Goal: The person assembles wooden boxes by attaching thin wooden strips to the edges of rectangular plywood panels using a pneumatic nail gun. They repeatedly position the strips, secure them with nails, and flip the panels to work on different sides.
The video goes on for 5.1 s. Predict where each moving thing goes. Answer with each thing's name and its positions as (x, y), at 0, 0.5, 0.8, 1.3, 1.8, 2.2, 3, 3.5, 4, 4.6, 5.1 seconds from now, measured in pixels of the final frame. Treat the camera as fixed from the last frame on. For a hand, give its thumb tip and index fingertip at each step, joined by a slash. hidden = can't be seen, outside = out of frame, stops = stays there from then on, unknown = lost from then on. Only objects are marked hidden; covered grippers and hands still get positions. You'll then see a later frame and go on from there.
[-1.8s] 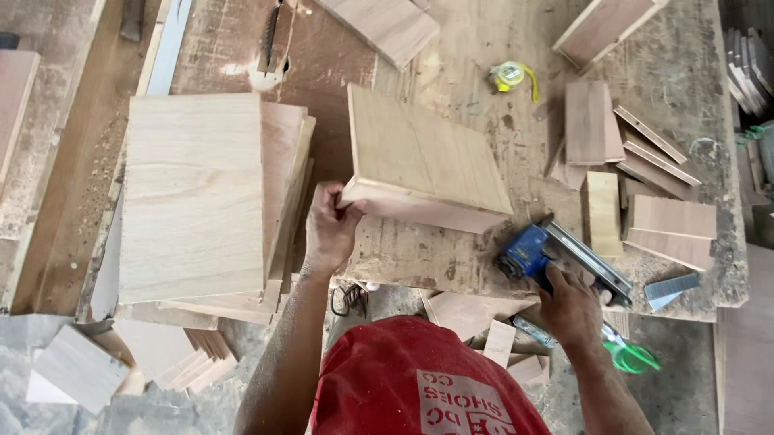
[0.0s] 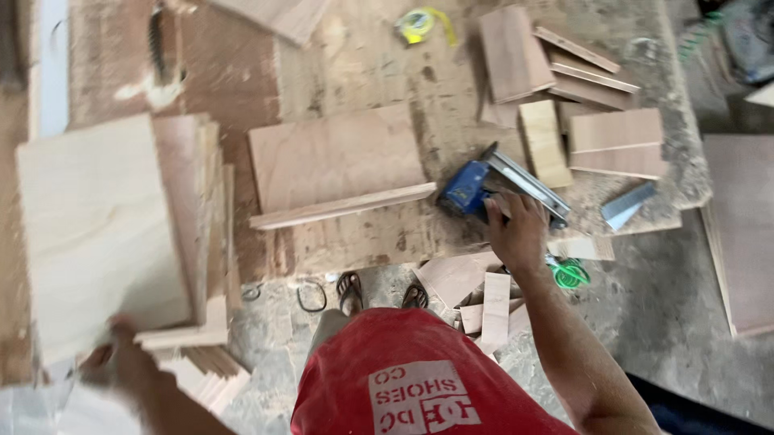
plywood box assembly (panel with side strip): (339, 167) (339, 167) (339, 167) (339, 167) (339, 167) (339, 167) (339, 167) (353, 209) stops
pale plywood panel: (103, 236) (105, 211) (107, 193) (111, 155) (139, 158) (235, 142) (335, 147) (339, 159) (341, 178) stops
short wooden strip: (515, 52) (511, 49) (491, 36) (344, 124) (404, 117) (405, 111) hidden hidden hidden hidden hidden
right hand: (490, 208)/(499, 198) (504, 90)/(539, 70) (504, 69)/(514, 72) (389, 127)/(374, 113) (419, 166)/(429, 168) (410, 153)/(436, 167) (420, 162)/(433, 177) (436, 197)/(433, 178) (437, 191)/(434, 178) (432, 191)/(432, 177) (435, 193)/(429, 184)

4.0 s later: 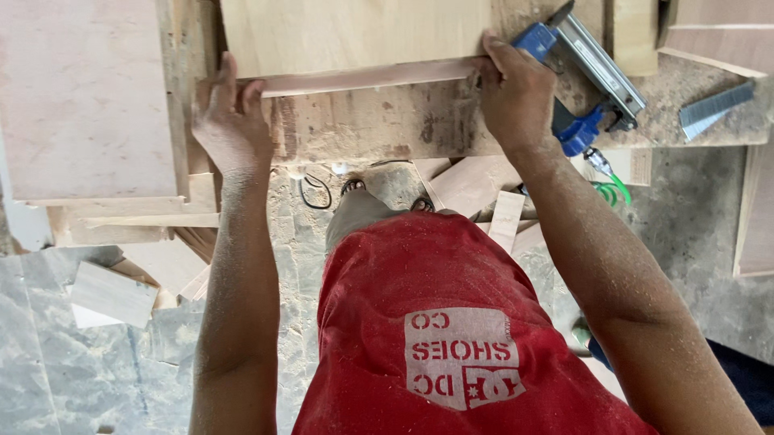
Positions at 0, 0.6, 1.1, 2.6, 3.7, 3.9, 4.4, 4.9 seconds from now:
blue pneumatic nail gun: (574, 85) (574, 85) (574, 85) (574, 85) (563, 85) (623, 66) (573, 43) (566, 47)
plywood box assembly (panel with side strip): (369, 79) (365, 79) (365, 78) (319, 85) (326, 81) (324, 82) stops
pale plywood panel: (357, 33) (352, 41) (351, 38) outside outside outside outside outside
left hand: (260, 82)/(228, 60) (251, 85)/(234, 62) (252, 83)/(232, 61) (425, 78)/(402, 59) (409, 72)/(403, 52) (406, 73)/(400, 50) stops
right hand: (486, 61)/(486, 41) (478, 63)/(482, 40) (482, 65)/(477, 50) (476, 79)/(473, 66) (548, 137)/(565, 114) (580, 123)/(622, 91) (551, 82)/(575, 112) (549, 88)/(564, 105)

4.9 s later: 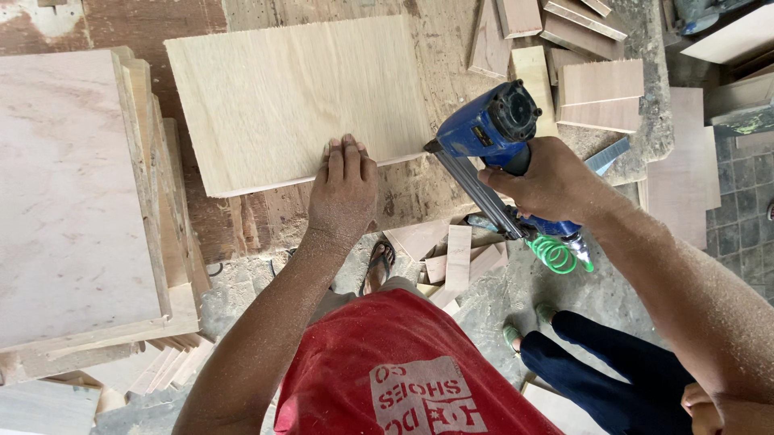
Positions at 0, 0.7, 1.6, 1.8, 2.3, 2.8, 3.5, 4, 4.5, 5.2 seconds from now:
blue pneumatic nail gun: (498, 151) (474, 156) (442, 160) (436, 162) (388, 160) (373, 159) (360, 159) (298, 159) (295, 163) (448, 190)
plywood box assembly (panel with side strip): (290, 182) (287, 185) (286, 185) (283, 184) (291, 184) (281, 187) (263, 193) (225, 201) (224, 200) (312, 187)
pale plywood panel: (299, 103) (299, 105) (297, 102) (297, 104) (296, 100) (292, 99) (281, 100) (282, 95) (282, 96) (310, 108)
left hand: (367, 169)/(360, 153) (360, 172)/(353, 162) (353, 176)/(351, 168) (352, 174)/(351, 167) (250, 200)/(212, 178) (238, 195)/(219, 178) (215, 212)/(204, 184) (203, 214)/(194, 183) (205, 215)/(198, 180) (234, 206)/(211, 181)
right hand: (491, 181)/(504, 192) (465, 190)/(477, 200) (438, 197)/(447, 202) (433, 196)/(443, 197) (380, 202)/(390, 203) (361, 203)/(367, 191) (349, 203)/(353, 181) (281, 211)/(292, 204) (277, 212)/(289, 205) (434, 240)/(450, 215)

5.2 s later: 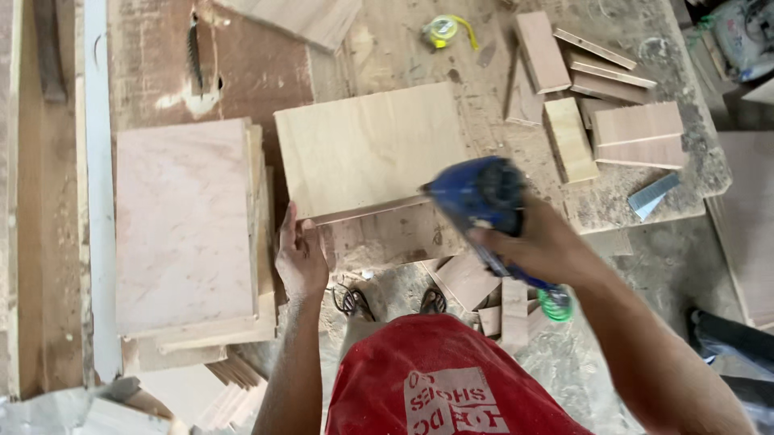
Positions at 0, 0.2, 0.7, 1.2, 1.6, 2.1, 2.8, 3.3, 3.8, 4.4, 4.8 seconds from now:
blue pneumatic nail gun: (484, 211) (568, 194) (542, 198) (534, 191) stops
plywood box assembly (panel with side strip): (369, 211) (384, 200) (402, 139) (387, 135) (383, 142) (392, 170) (400, 188) (402, 190) stops
pale plywood panel: (369, 150) (370, 142) (398, 124) (381, 114) (377, 133) (388, 159) (398, 178) (399, 183) (401, 185) stops
short wooden strip: hidden hidden hidden (441, 187) (418, 196) (409, 200) (406, 208) stops
left hand: (309, 225)/(293, 206) (342, 198)/(283, 189) (462, 206)/(426, 167) (414, 210)/(406, 165) (389, 230)/(332, 196) (375, 221)/(356, 230) (370, 218)/(362, 200) (369, 218)/(358, 198) (367, 220)/(355, 201) (361, 218)/(360, 198) (358, 216)/(356, 198)
right hand: (468, 240)/(483, 223) (571, 229)/(579, 210) (530, 237)/(530, 223) (518, 227)/(522, 211) (476, 181)/(460, 152) (450, 182)/(441, 157) (442, 198)/(436, 183) (446, 198)/(439, 183) (444, 196)/(446, 186) (440, 198)/(447, 189) (441, 198)/(440, 191)

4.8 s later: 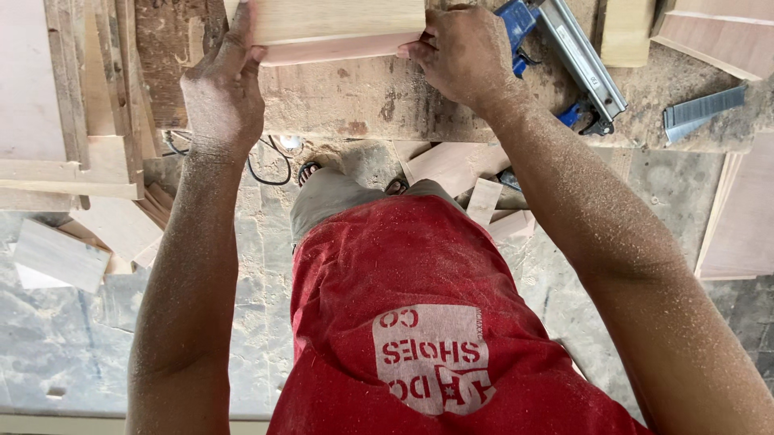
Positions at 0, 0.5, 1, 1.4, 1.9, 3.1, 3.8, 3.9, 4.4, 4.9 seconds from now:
blue pneumatic nail gun: (556, 63) (556, 63) (556, 63) (556, 63) (556, 63) (556, 63) (566, 63) (555, 49) (498, 32) (489, 29)
plywood box assembly (panel with side strip): (339, 27) (345, 1) outside outside outside outside outside outside outside outside
pale plywood panel: (336, 17) outside outside outside outside outside outside outside outside outside
short wooden strip: (336, 50) (371, 48) (395, 44) (396, 46) (395, 42) (399, 39) hidden hidden hidden hidden
left hand: (258, 48)/(244, 7) (352, 49)/(332, 7) (389, 50)/outside (391, 51)/outside (382, 49)/outside (386, 52)/outside (379, 61)/outside stops
right hand: (402, 50)/(404, 38) (420, 64)/(429, 28) (432, 75)/(420, 33) (421, 62)/(422, 25) (417, 47)/(415, 10) (419, 86)/(431, 34) (533, 88)/(538, 88) (513, 69)/(522, 77) (461, 63)/(486, 102) (459, 59)/(486, 100)

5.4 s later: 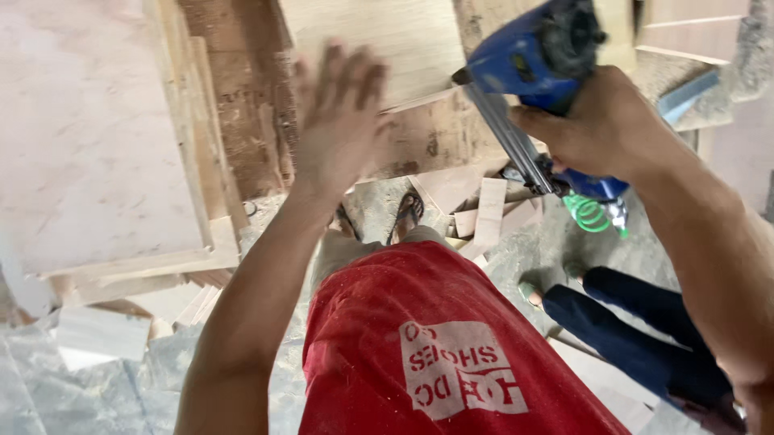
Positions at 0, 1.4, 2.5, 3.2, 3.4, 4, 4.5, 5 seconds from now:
blue pneumatic nail gun: (538, 91) (415, 112) (485, 103) (524, 119) (601, 177) (668, 195) (661, 173) (654, 189)
plywood box assembly (panel with side strip): (375, 54) (335, 89) (371, 45) outside outside outside outside (417, 17)
pale plywood panel: (375, 42) (335, 73) (370, 35) outside outside outside outside outside
short wooden strip: (417, 103) hidden (377, 115) (425, 103) (440, 100) (493, 86) (486, 77) (443, 120)
left hand: (397, 131)/(382, 70) (352, 126)/(327, 85) (350, 127)/(329, 82) (362, 130)/(333, 86) (452, 87)/(436, 62) outside/(488, 46) outside (369, 53)/(319, 21)
right hand: (521, 119)/(545, 150) (396, 143)/(420, 146) (477, 143)/(494, 160) (483, 150)/(508, 157) (565, 182)/(572, 237) (647, 201)/(642, 231) (632, 179)/(631, 204) (628, 194)/(630, 228)

